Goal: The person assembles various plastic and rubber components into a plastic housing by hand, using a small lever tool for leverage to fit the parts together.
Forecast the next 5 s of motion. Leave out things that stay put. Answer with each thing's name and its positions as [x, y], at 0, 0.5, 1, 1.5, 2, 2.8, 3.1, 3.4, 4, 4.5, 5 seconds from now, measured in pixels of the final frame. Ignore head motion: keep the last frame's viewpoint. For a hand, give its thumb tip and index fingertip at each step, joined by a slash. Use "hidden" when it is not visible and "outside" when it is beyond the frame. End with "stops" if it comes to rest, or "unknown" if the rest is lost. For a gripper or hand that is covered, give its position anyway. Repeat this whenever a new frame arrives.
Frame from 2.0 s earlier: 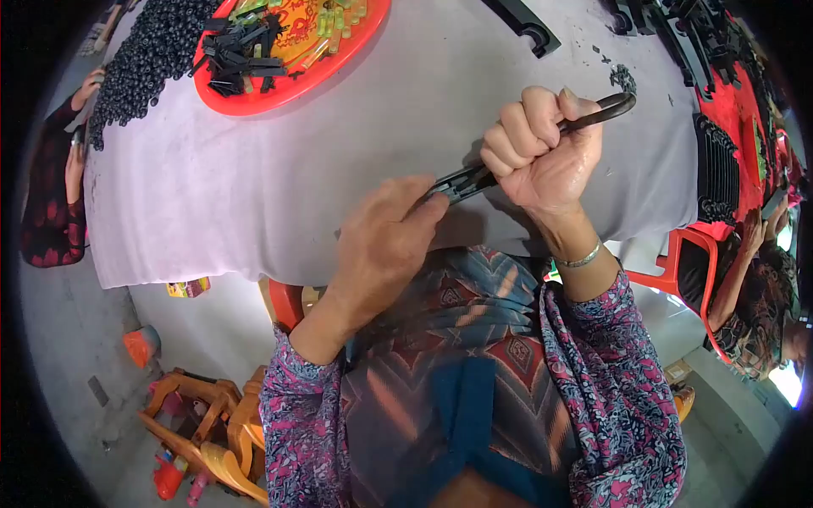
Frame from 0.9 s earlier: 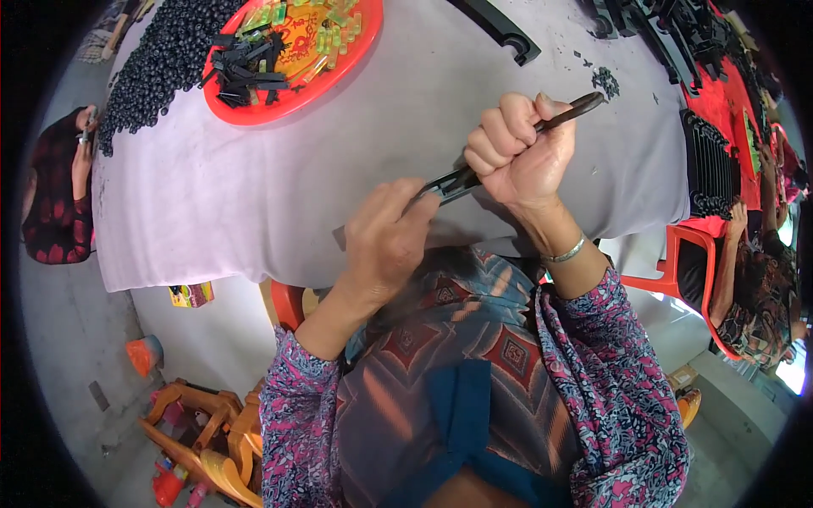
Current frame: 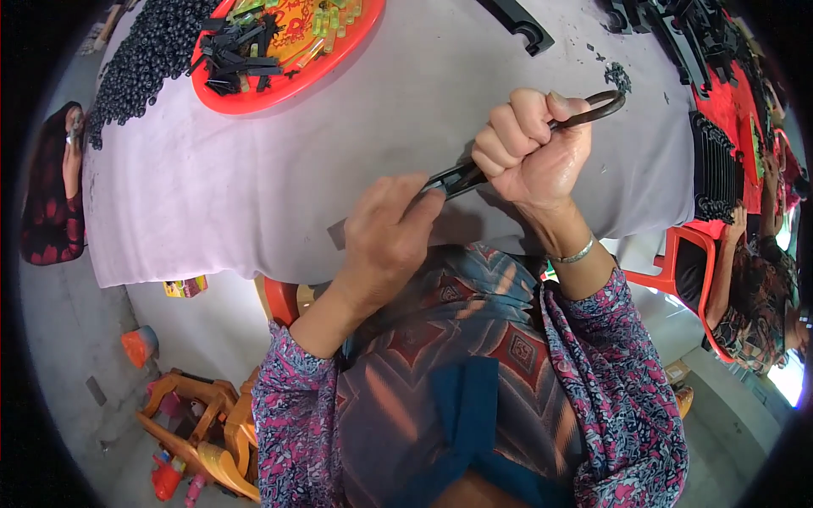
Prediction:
metal lever tool with loop handle: [556, 126] [559, 117] [484, 165] [474, 166] [497, 152] [507, 127] stops
long black plastic housing: [446, 184] [444, 186] [436, 184] [435, 181] [375, 172] [173, 187] [164, 193] [162, 191] [155, 207] stops
long black plastic housing: [506, 9] [506, 9] [506, 9] [506, 9] [506, 9] [506, 9] outside outside [399, 124] [386, 169] [385, 175]
left hand: [425, 211]/[434, 193] [427, 206]/[437, 193] [433, 202]/[438, 185] [432, 204]/[433, 181] [376, 188]/[378, 166] [178, 199]/[169, 190] [170, 201]/[162, 192] [168, 203]/[158, 190] [311, 167]/[271, 120] [370, 181]/[366, 150] [363, 184]/[371, 141]
right hand: [561, 87]/[545, 139] [566, 81]/[547, 134] [478, 172]/[464, 186] [466, 176]/[455, 192] [490, 145]/[471, 160] [500, 86]/[516, 70] [524, 42]/[545, 25] [514, 27]/[531, 23] [474, 137]/[465, 138] [457, 164]/[459, 154] [449, 210]/[466, 192]

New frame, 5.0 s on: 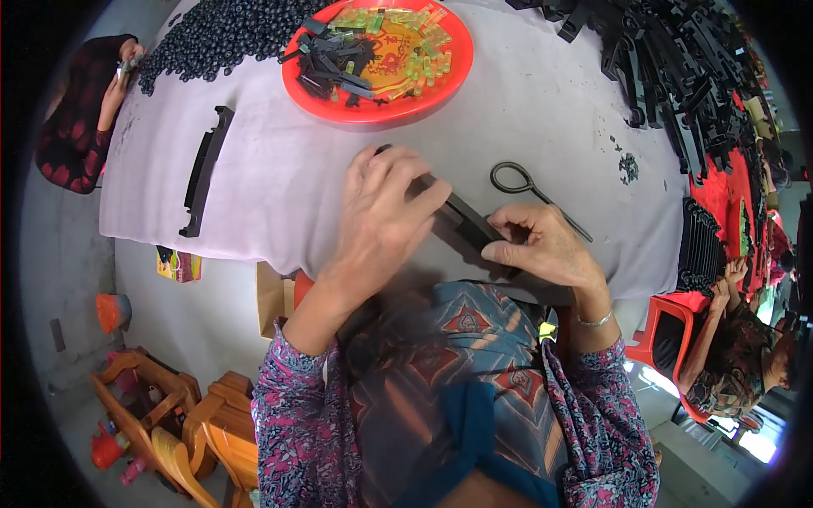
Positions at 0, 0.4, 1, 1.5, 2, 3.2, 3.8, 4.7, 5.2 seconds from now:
long black plastic housing: [453, 210] [466, 188] [456, 214] [451, 215] [447, 233] [448, 227] [455, 228] [435, 221] [448, 225]
small green level vial: hidden hidden hidden hidden [470, 191] [455, 212] hidden hidden hidden
left hand: [421, 214]/[444, 180] [473, 240]/[454, 182] [436, 238]/[455, 206] [426, 231]/[439, 205] [413, 234]/[433, 208] [416, 240]/[428, 205] [417, 236]/[422, 201] [417, 239]/[428, 211] unknown
right hand: [486, 252]/[499, 241] [456, 252]/[463, 248] [453, 115]/[450, 107] [392, 90]/[391, 87] [460, 173]/[449, 169] [467, 216]/[464, 201] [459, 221]/[458, 210] [466, 228]/[468, 226] [477, 231]/[472, 233]

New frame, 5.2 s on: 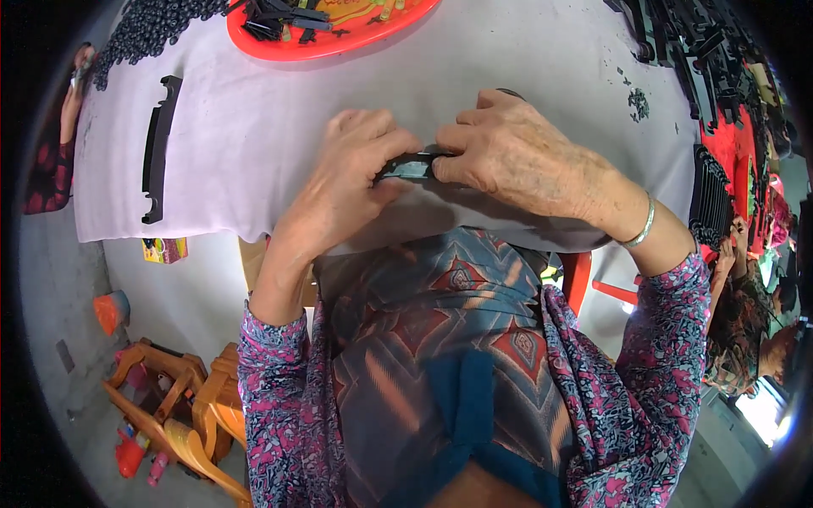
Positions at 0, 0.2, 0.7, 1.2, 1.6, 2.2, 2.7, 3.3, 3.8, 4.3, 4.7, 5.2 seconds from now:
metal lever tool with loop handle: [522, 115] [522, 115] [522, 115] [522, 115] [522, 115] [522, 115] [522, 115] [530, 116] [535, 117] [550, 131] [635, 108] [589, 117]
long black plastic housing: [428, 166] [426, 167] [455, 170] [455, 170] [455, 176] [444, 175] [443, 172] [456, 168] [456, 169] [455, 168] stops
right hand: [467, 170]/[461, 173] [451, 170]/[449, 167] [512, 132]/[504, 131] [517, 134]/[515, 128] [475, 156]/[461, 147] [454, 173]/[459, 155] [459, 161]/[456, 154] [470, 139]/[472, 125] [524, 120]/[535, 103] [543, 135]/[538, 122] [651, 67]/[624, 94] [626, 66]/[568, 133]

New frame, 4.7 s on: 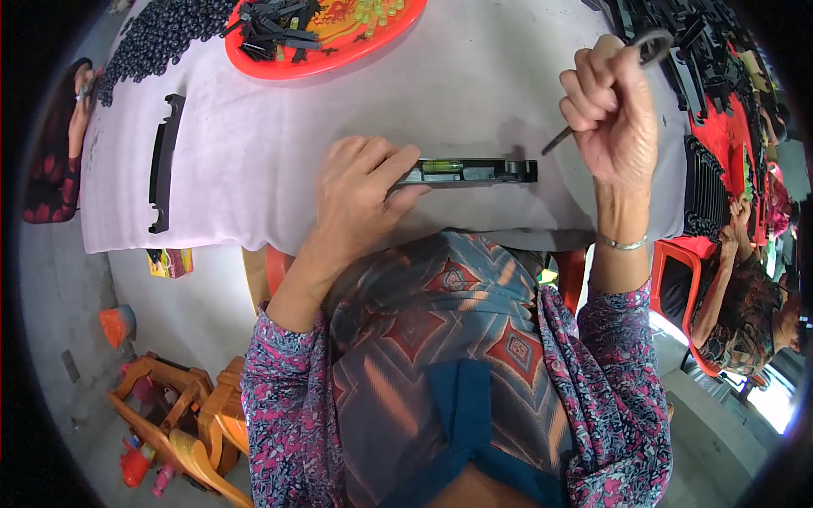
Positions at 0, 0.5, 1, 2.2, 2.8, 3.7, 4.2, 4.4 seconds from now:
metal lever tool with loop handle: [603, 95] [552, 105] [544, 111] [526, 134] [496, 138] [554, 106] [500, 99] [498, 94]
right hand: [620, 55]/[598, 86] [591, 57]/[540, 126] [575, 48]/[531, 122] [540, 78]/[515, 154] [515, 72]/[489, 153] [581, 50]/[538, 116] [481, 81]/[494, 105] [482, 87]/[493, 87]

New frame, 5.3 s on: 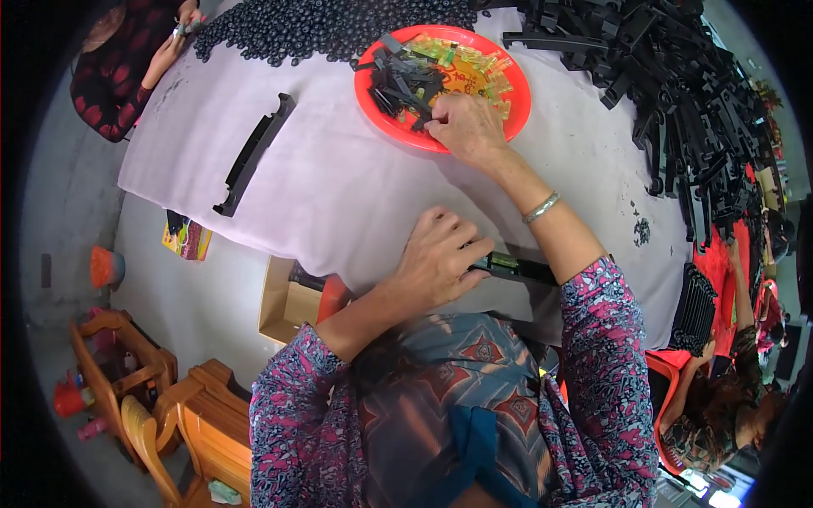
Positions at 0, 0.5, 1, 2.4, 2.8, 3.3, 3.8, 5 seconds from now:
small black strip: [431, 122] [477, 213] [495, 226] [506, 260] [501, 260] [504, 257] [502, 257] hidden
left hand: [478, 277]/[486, 246] [460, 219]/[455, 178] [484, 234]/[487, 216] [479, 277]/[482, 256] [479, 279]/[484, 256] [478, 280]/[490, 257] [469, 277]/[488, 266] [488, 280]/[504, 260]
right hand: [431, 126]/[439, 120] [489, 229]/[504, 227] [504, 229]/[507, 222] [523, 259]/[525, 267] [519, 257]/[520, 266] [519, 254]/[525, 268] [519, 257]/[523, 256] [506, 280]/[512, 257]

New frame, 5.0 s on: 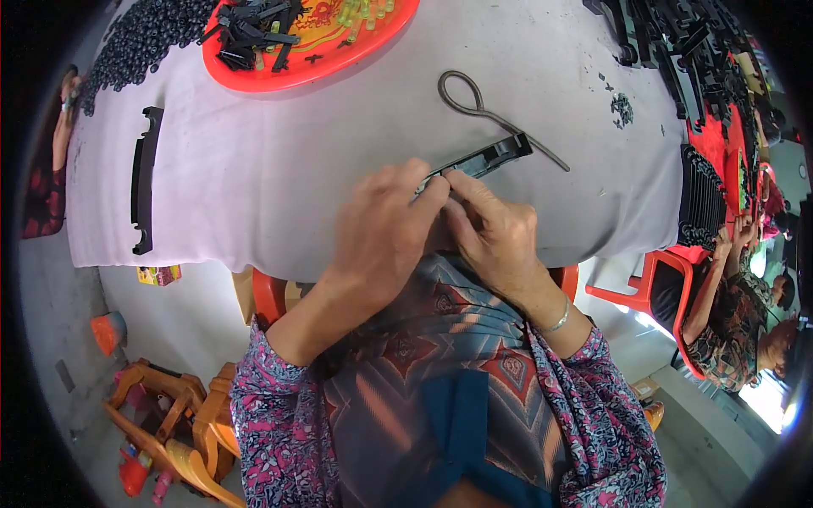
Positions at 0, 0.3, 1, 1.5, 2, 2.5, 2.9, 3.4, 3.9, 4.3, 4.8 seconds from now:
metal lever tool with loop handle: [502, 122] [502, 122] [493, 115] [575, 112] [545, 123] [517, 148] [533, 120] [498, 165] [560, 121] [542, 129] [541, 138]
right hand: [451, 205]/[449, 176] [499, 119]/[510, 103] [467, 89]/[473, 86] [614, 46]/[570, 103] [574, 44]/[526, 114] [531, 72]/[495, 160] [550, 50]/[520, 149] [480, 111]/[492, 176] [593, 66]/[547, 145] [570, 66]/[525, 155] [553, 80]/[508, 163]

